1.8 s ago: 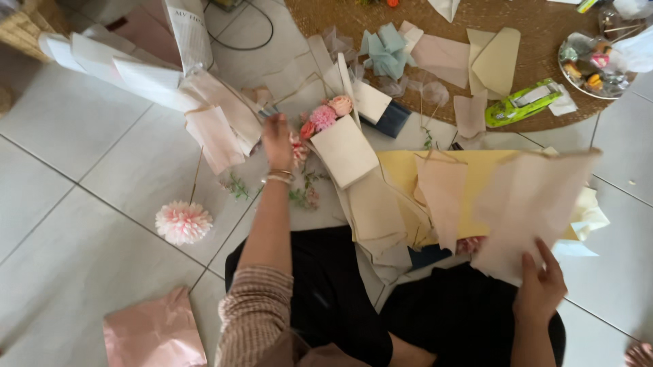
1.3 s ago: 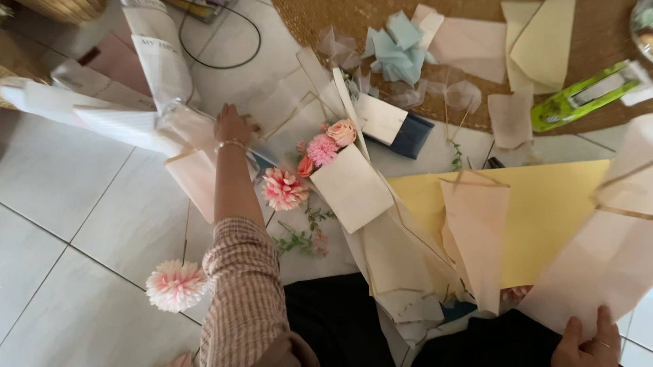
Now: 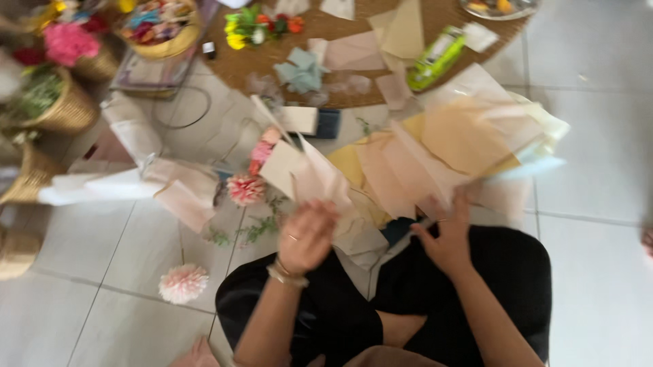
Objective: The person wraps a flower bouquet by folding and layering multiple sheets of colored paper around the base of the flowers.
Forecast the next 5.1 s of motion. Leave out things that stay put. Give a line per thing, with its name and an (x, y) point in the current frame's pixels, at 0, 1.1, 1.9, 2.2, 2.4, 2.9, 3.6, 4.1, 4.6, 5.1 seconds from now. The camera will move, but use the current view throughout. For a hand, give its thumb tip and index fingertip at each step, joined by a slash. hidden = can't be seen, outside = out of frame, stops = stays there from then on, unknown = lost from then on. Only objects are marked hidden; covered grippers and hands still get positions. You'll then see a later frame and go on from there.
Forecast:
large pale pink gold-edged wrapping sheet: (477, 127) (477, 127) (501, 123) (478, 194) (426, 269) (376, 199) (367, 198) (373, 211) (383, 213) (390, 221)
small folded pink wrapping sheet: (321, 183) (489, 192) (478, 205) stops
left hand: (333, 232)/(335, 226) (335, 244)/(336, 234) (316, 229)/(314, 224) (305, 235)/(309, 227) (328, 245)/(353, 239) (337, 242)/(322, 234) (334, 242)/(317, 236) (353, 251)/(329, 237) (362, 260)/(334, 239) (365, 260)/(345, 239)
right hand: (415, 233)/(432, 203) (511, 193)/(511, 185) (518, 150)/(522, 153) (509, 217)/(506, 207) (481, 271)/(471, 254) (471, 222)/(435, 213) (398, 255)/(422, 221) (401, 268)/(423, 228) (399, 274)/(423, 231) (415, 254)/(440, 223)

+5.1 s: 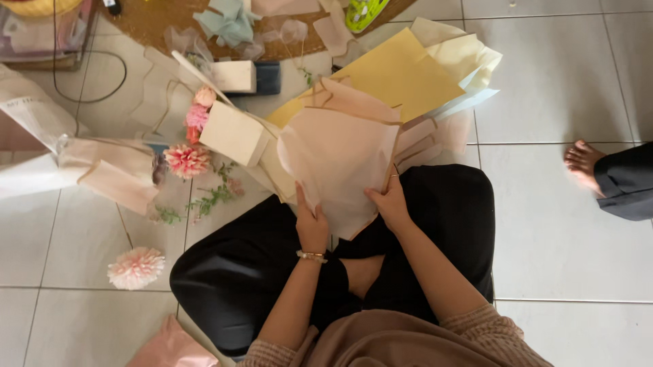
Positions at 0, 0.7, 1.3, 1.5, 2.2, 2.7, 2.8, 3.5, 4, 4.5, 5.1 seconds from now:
large pale pink gold-edged wrapping sheet: (339, 168) (337, 170) (341, 185) (341, 193) (355, 175) (335, 176) (338, 173) (340, 166) (349, 175) (355, 201) (308, 151)
left hand: (319, 210)/(296, 192) (319, 225)/(294, 195) (232, 223)/(249, 177) (280, 216)/(283, 193) (302, 201)/(291, 196) (296, 216)/(278, 204) (301, 212)/(287, 202) (291, 184)/(267, 182) (298, 182)/(294, 171) (263, 175)/(273, 164) (293, 161)/(290, 163)
right hand: (365, 197)/(386, 164) (373, 182)/(380, 176) (375, 193)/(377, 169) (375, 196)/(371, 177) (387, 185)/(385, 158) (367, 188)/(377, 167) (367, 182)/(378, 164) (375, 185)/(377, 160) (391, 170)/(388, 153) (399, 168)/(400, 169) (372, 169)/(361, 131)

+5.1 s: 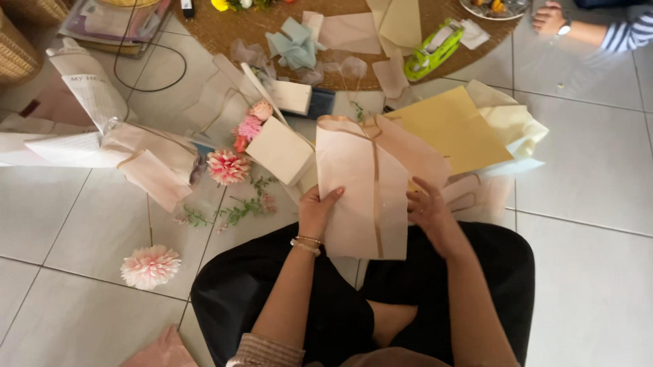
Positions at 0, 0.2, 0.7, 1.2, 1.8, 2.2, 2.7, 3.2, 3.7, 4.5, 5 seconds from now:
large pale pink gold-edged wrapping sheet: (362, 189) (350, 183) (360, 158) (281, 170) (334, 147) (317, 140) (377, 216) (365, 177) (367, 167) (380, 188) (367, 188)
left hand: (345, 195)/(340, 196) (331, 194)/(330, 189) (323, 186)/(324, 184) (309, 195)/(317, 197) (328, 192)/(320, 183) (325, 185)/(317, 181) (366, 232)/(372, 212) (323, 189)/(273, 169) (323, 199)/(315, 173) (337, 202)/(336, 189) (342, 204)/(324, 188)
right hand: (435, 222)/(420, 180) (388, 198)/(399, 173) (370, 218)/(413, 182) (340, 207)/(332, 189) (360, 194)/(392, 171) (358, 208)/(394, 177) (382, 242)/(343, 182) (393, 202)/(396, 187) (406, 187)/(414, 191) (426, 199)/(438, 187) (413, 209)/(414, 186)

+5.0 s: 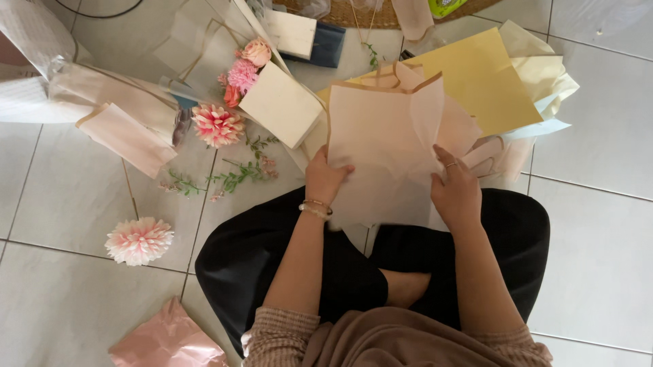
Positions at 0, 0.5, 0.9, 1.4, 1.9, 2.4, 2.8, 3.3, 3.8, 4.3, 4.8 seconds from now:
large pale pink gold-edged wrapping sheet: (386, 153) (384, 159) (372, 167) (390, 158) (360, 174) (386, 166) (416, 160) (448, 159) (498, 117) (497, 115) (426, 171)
left hand: (356, 171)/(333, 150) (356, 176)/(335, 144) (353, 175)/(331, 150) (360, 166)/(334, 136) (399, 166)/(388, 159) (417, 191)/(423, 188) (413, 189)/(410, 190) (391, 186)/(380, 170) (428, 227)/(399, 172) (403, 189)/(396, 174) (394, 192)/(372, 141)
right hand: (439, 180)/(442, 153) (439, 190)/(426, 154) (414, 196)/(402, 168) (437, 187)/(441, 156) (404, 204)/(402, 186) (425, 180)/(420, 162) (462, 169)/(452, 166) (504, 153)/(497, 166) (579, 154)/(559, 163) (556, 154)/(544, 152) (472, 168)/(467, 169)

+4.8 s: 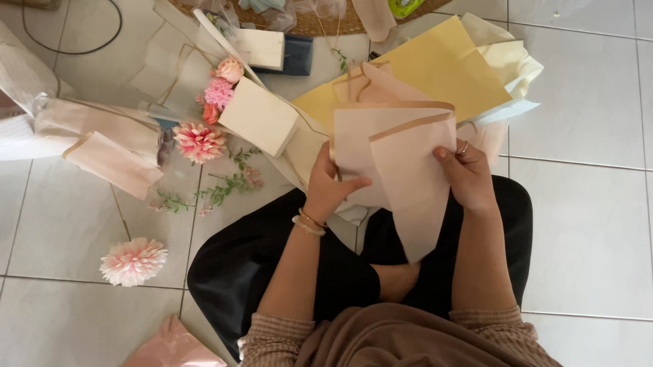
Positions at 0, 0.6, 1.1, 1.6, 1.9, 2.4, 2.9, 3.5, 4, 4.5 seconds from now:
large pale pink gold-edged wrapping sheet: (398, 163) (397, 134) (418, 115) (391, 140) (394, 137) (372, 158) (370, 172) (396, 217) (421, 193) (465, 159)
left hand: (370, 186)/(344, 141) (358, 172)/(339, 159) (363, 183)/(343, 152) (357, 174)/(340, 161) (358, 177)/(345, 174) (347, 169)/(333, 159) (340, 163)/(301, 138) (378, 197)/(354, 170) (358, 169)/(322, 140) (406, 190)/(391, 168)
right hand: (442, 155)/(437, 156) (425, 156)/(440, 133) (442, 142)/(459, 124) (407, 155)/(422, 143) (416, 150)/(423, 149) (404, 167)/(411, 160) (402, 183)/(410, 180) (412, 216)/(420, 221) (463, 214)/(470, 211) (498, 187)/(509, 186)

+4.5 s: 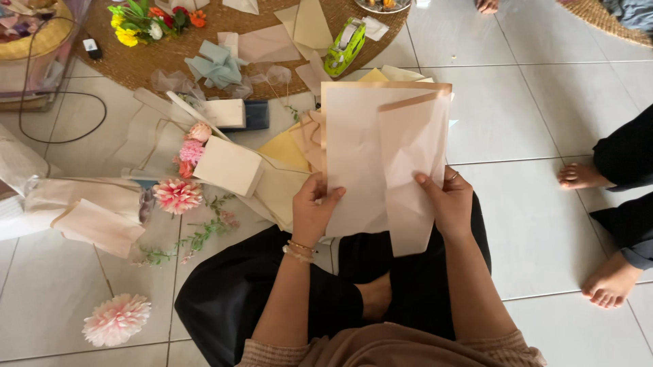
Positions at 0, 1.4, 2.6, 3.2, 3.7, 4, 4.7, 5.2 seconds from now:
large pale pink gold-edged wrapping sheet: (386, 163) (341, 167) (318, 174) (326, 179) (338, 147) (333, 175) (341, 180) (390, 105)
pink flower bouquet in white wrapping: (230, 166) (230, 166) (230, 166) (230, 166) (230, 166) (230, 166) (227, 161) (215, 152)
left hand: (348, 196)/(333, 182) (320, 186)/(300, 174) (306, 189)/(292, 191) (304, 192)/(290, 185) (318, 199)/(298, 184) (274, 187)/(260, 187) (230, 159)/(220, 182) (222, 173)/(195, 149)
right hand: (416, 180)/(425, 178) (371, 188)/(373, 183) (342, 177)/(352, 177) (346, 174)/(354, 174) (362, 155)/(369, 148) (343, 178)/(360, 170) (355, 185)/(364, 177) (402, 125)/(416, 119)

